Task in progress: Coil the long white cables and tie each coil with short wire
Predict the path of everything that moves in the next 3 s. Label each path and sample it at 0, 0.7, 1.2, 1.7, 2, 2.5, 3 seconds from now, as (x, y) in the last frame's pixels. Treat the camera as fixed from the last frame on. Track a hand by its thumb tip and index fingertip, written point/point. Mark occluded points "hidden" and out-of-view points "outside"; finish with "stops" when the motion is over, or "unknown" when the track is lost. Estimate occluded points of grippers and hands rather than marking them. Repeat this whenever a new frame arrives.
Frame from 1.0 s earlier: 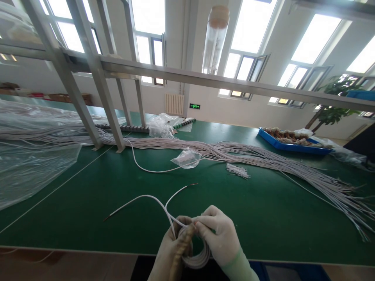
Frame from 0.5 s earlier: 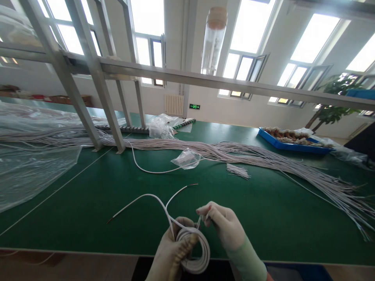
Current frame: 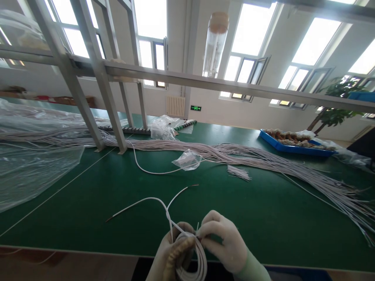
coiled white cable: (191, 256) (192, 257) (198, 242) (197, 253) (196, 242) (197, 253) (198, 240)
short white tie wire: (197, 230) (198, 241) (203, 231) (205, 242) (203, 234) (204, 243) (202, 235)
left hand: (192, 236)/(192, 237) (199, 247)/(198, 235) (203, 241)/(205, 230) (208, 256)/(198, 222) (204, 249)/(198, 213) (202, 261)/(196, 220) (204, 240)/(200, 212)
right hand: (200, 240)/(198, 239) (203, 241)/(201, 244) (207, 243)/(208, 242) (207, 245)/(207, 243) (204, 240)/(212, 248) (206, 249)/(204, 245) (204, 237)/(208, 244)

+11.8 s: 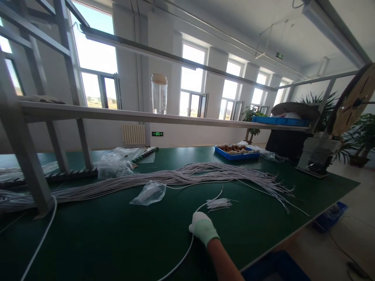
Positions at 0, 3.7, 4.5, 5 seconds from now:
long white cable: (192, 237) outside outside outside
right hand: (191, 232)/(192, 229) outside outside outside

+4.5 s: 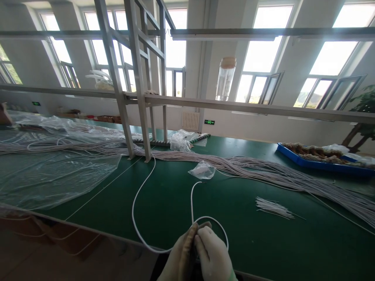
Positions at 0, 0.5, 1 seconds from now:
long white cable: (196, 230) (190, 235) (180, 235)
left hand: (194, 245)/(195, 232) (184, 220)/(199, 219) (182, 215)/(195, 244)
right hand: (197, 237)/(193, 248) (194, 244)/(192, 256) (200, 223)/(207, 233)

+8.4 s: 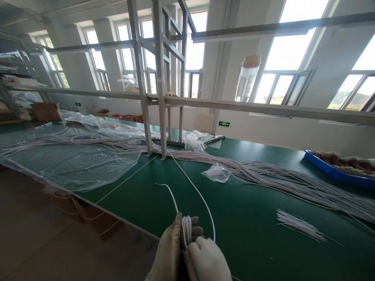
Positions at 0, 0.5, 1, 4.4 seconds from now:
long white cable: (186, 231) (188, 247) (189, 240) (186, 241)
left hand: (188, 225)/(190, 225) (195, 232)/(202, 248) (194, 238)/(190, 240) (181, 218)/(188, 229)
right hand: (187, 252)/(184, 260) (202, 214)/(204, 220) (200, 229)/(197, 228) (207, 253)/(201, 252)

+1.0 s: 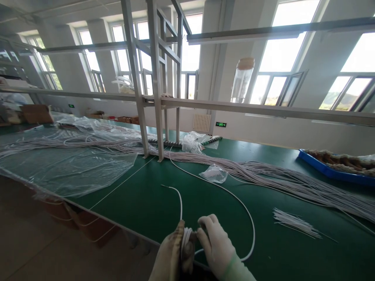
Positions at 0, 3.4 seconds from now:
left hand: (192, 240)/(188, 242) (179, 220)/(186, 231)
right hand: (198, 230)/(195, 230) (205, 255)/(199, 254)

